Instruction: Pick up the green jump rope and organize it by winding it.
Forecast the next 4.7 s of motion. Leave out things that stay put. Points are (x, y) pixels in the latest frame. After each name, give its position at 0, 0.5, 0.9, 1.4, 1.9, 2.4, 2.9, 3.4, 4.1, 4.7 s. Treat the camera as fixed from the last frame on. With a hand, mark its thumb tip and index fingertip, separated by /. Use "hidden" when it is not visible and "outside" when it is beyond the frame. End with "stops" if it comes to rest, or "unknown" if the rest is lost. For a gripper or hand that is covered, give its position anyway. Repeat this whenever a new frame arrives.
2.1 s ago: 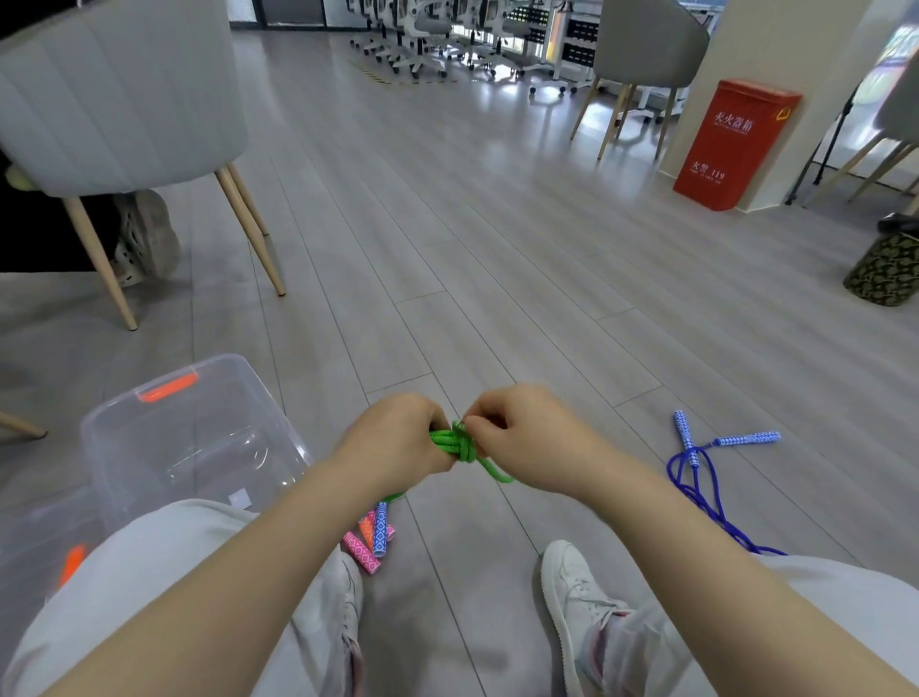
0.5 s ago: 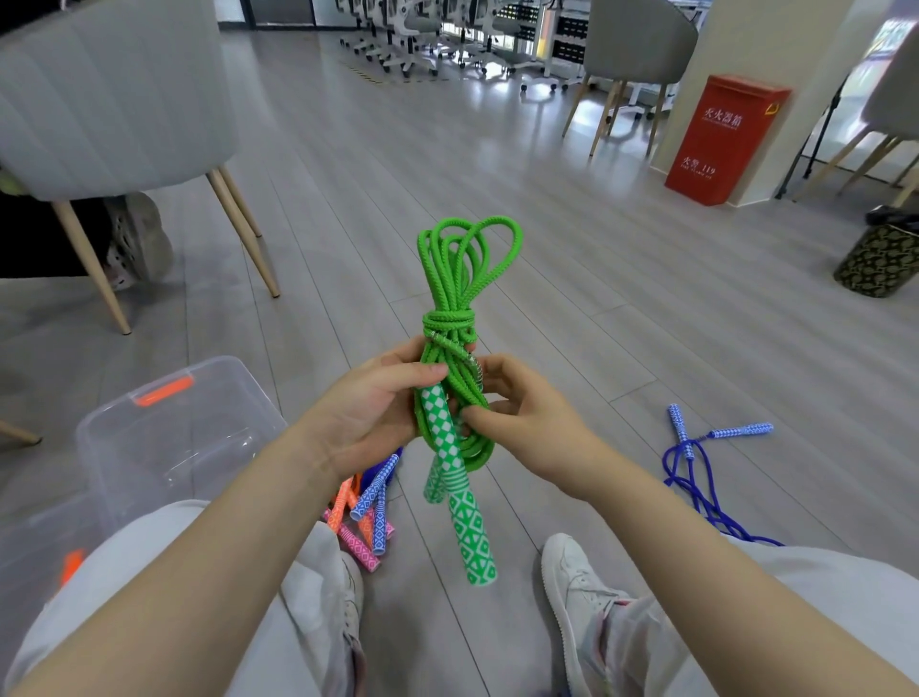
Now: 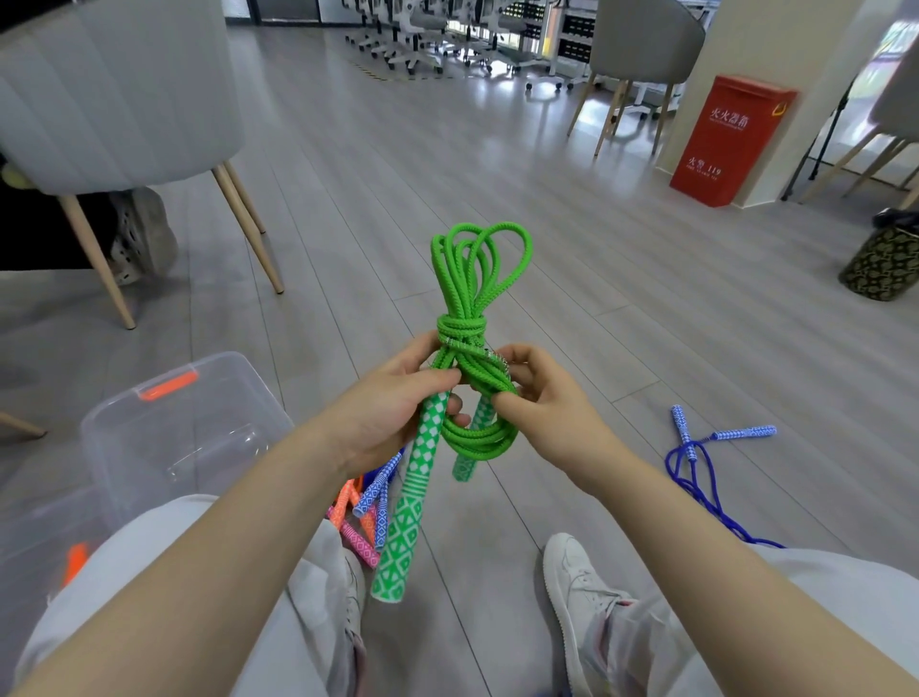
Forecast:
green jump rope: (464, 362) (467, 368) (466, 364) (469, 357) (465, 346) (461, 332) (450, 343) (463, 352) (465, 350) (446, 342)
left hand: (465, 376)/(480, 337) (469, 369)/(476, 346) (468, 367)/(474, 343) (474, 364)/(478, 341) (472, 364)/(475, 336) (462, 343)/(466, 326) (450, 344)/(459, 336) (463, 355)/(479, 341) (465, 363)/(470, 343) (448, 350)/(431, 330)
right hand: (489, 399)/(487, 364) (460, 428)/(448, 419) (453, 428)/(445, 405) (458, 429)/(440, 401) (461, 429)/(453, 397) (468, 421)/(457, 383) (461, 438)/(453, 392) (464, 434)/(458, 415) (480, 405)/(489, 320) (446, 418)/(463, 405)

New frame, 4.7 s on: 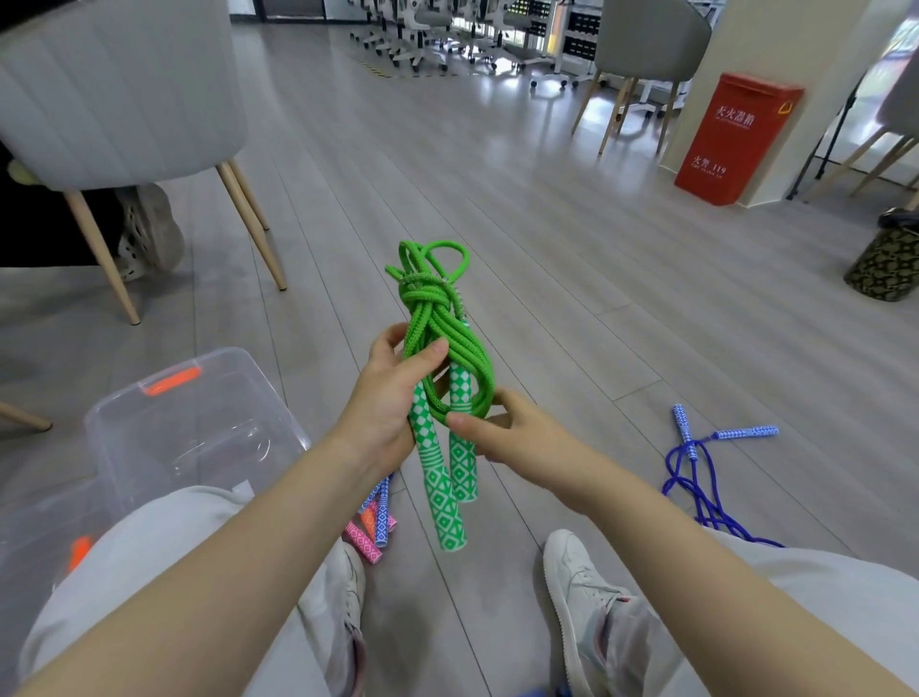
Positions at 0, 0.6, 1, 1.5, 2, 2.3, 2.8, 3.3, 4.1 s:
green jump rope: (445, 338) (391, 361) (374, 359) (364, 355) (385, 366) (404, 382) (441, 411) (418, 453) (420, 487)
left hand: (446, 345)/(431, 326) (380, 302)/(374, 311) (326, 271)/(334, 300) (293, 272)/(303, 301) (338, 285)/(343, 317) (383, 302)/(387, 321) (445, 403)/(444, 393) (417, 450)/(418, 429) (431, 467)/(435, 451)
right hand: (444, 413)/(462, 401) (470, 415)/(500, 426) (484, 413)/(534, 443) (504, 423)/(548, 458) (456, 425)/(469, 377) (422, 417)/(418, 406) (444, 410)/(435, 405) (430, 450)/(426, 442) (463, 473)/(457, 462)

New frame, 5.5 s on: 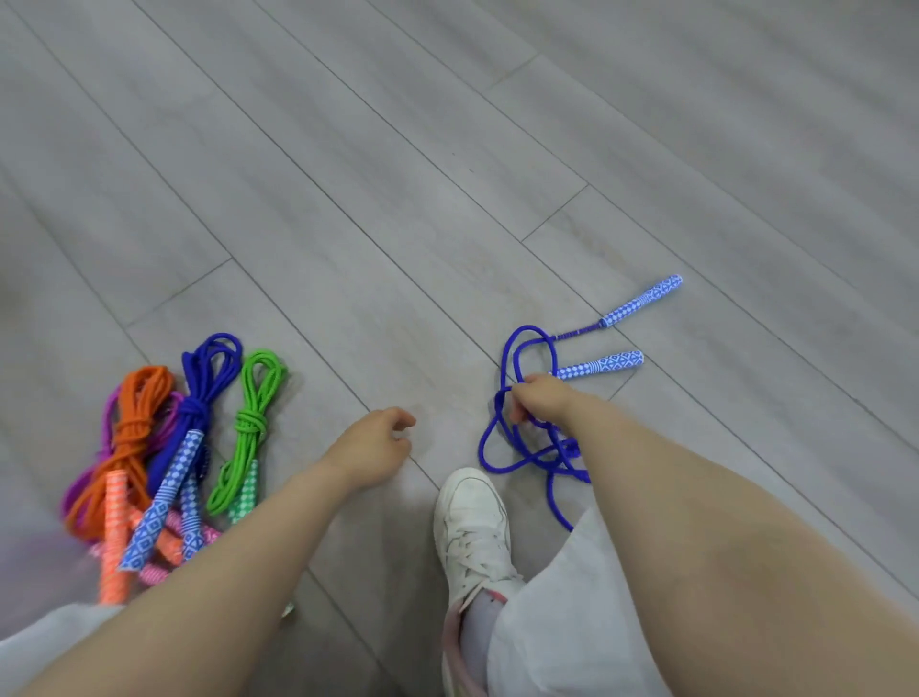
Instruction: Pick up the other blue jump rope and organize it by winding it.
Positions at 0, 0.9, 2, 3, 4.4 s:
left hand: (402, 438)/(411, 421) (175, 493)/(179, 371) outside outside unknown
right hand: (519, 397)/(515, 413) (182, 274)/(215, 386) unknown

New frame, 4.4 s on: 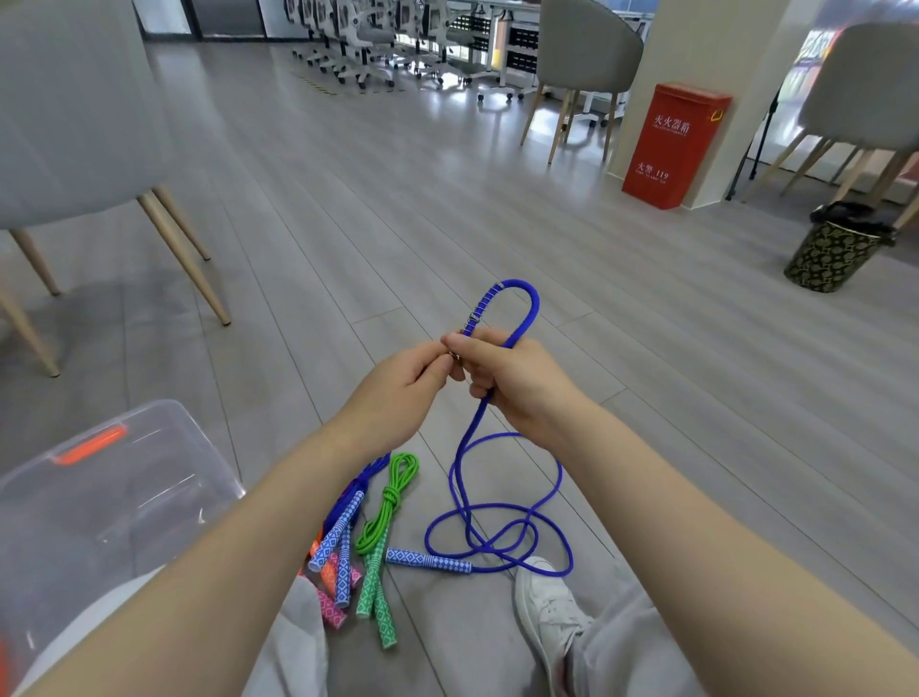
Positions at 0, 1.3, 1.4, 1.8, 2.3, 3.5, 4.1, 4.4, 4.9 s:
blue jump rope: (485, 453) (478, 463) (478, 463) (458, 455) (425, 442) (433, 439) (443, 440) (427, 418) (409, 407)
left hand: (447, 355)/(462, 375) (476, 364)/(504, 377) (476, 367)/(502, 388) (427, 327)/(446, 348) (386, 307)/(403, 315) (414, 338)/(433, 353) (449, 372)/(471, 391) (420, 351)/(432, 370) (357, 328)/(377, 332)
right hand: (447, 339)/(443, 352) (477, 313)/(466, 350) (477, 317)/(465, 363) (470, 334)/(433, 391) (441, 450)/(424, 412) (474, 347)/(467, 357) (459, 368)/(463, 378) (488, 360)/(504, 382) (530, 342)/(523, 338)

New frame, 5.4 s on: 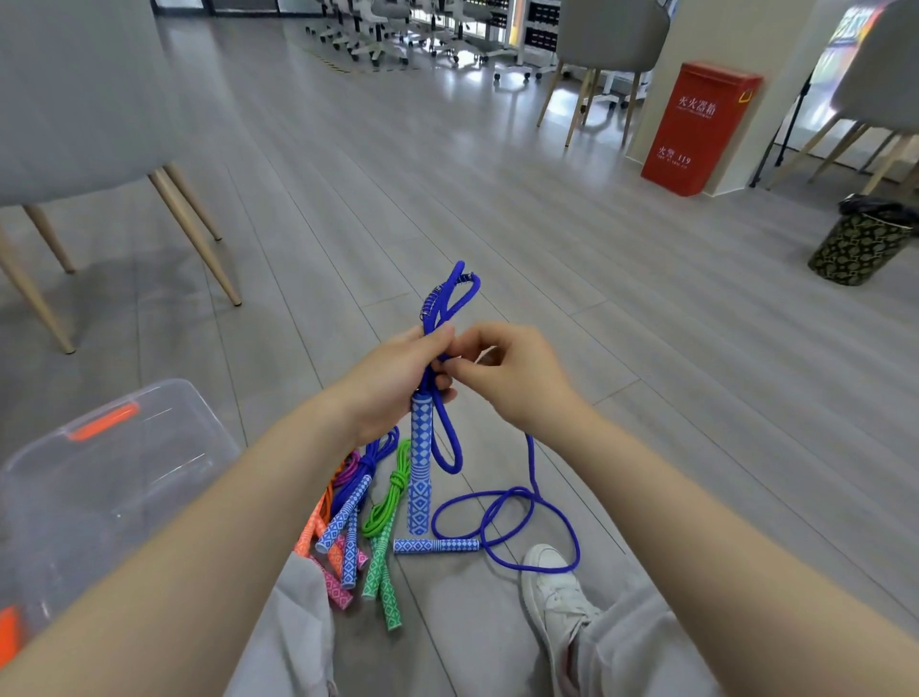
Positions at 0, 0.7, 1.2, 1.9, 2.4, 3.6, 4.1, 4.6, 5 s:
blue jump rope: (445, 410) (411, 369) (402, 376) (466, 409) (434, 395) (463, 380) (438, 366) (378, 351) (332, 359)
left hand: (457, 325)/(468, 345) (326, 286)/(328, 284) (359, 298)/(363, 297) (460, 339)/(485, 345) (435, 325)/(450, 337) (469, 329)/(494, 326) (432, 298)/(448, 305) (350, 262)/(359, 265) (296, 286)/(302, 284)
right hand: (446, 362)/(446, 362) (522, 371)/(525, 392) (549, 350)/(536, 359) (462, 341)/(479, 332) (509, 353)/(522, 358) (473, 307)/(475, 311) (488, 391)/(453, 365) (502, 465)/(497, 465) (520, 356)/(518, 366)

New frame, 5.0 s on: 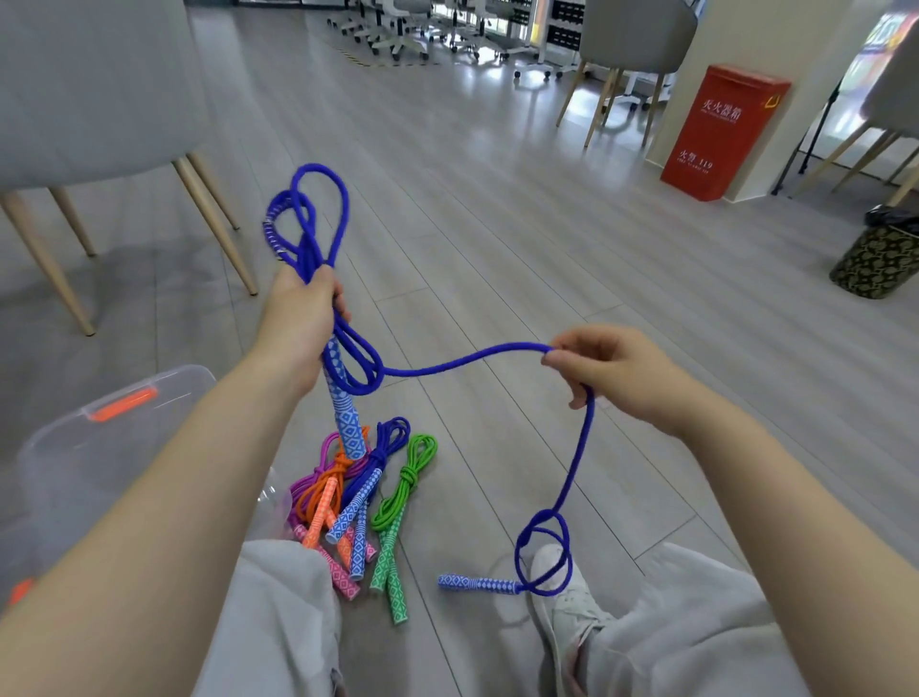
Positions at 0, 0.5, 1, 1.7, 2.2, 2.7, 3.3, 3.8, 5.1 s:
blue jump rope: (359, 352) (470, 378) (483, 381) (443, 348) (479, 376) (484, 382) (444, 337) (425, 359) (418, 340)
left hand: (324, 277)/(331, 276) (471, 321)/(490, 319) (497, 340)/(516, 333) (436, 280)/(454, 274) (496, 344)/(515, 336) (502, 347)/(518, 337) (439, 274)/(451, 274) (425, 305)/(435, 304) (403, 270)/(418, 269)
right hand: (547, 357)/(545, 367) (527, 324)/(483, 320) (499, 333)/(520, 326) (521, 412)/(514, 402) (527, 312)/(531, 314) (514, 308)/(532, 323) (483, 456)/(483, 453) (536, 344)/(516, 339) (510, 396)/(527, 373)

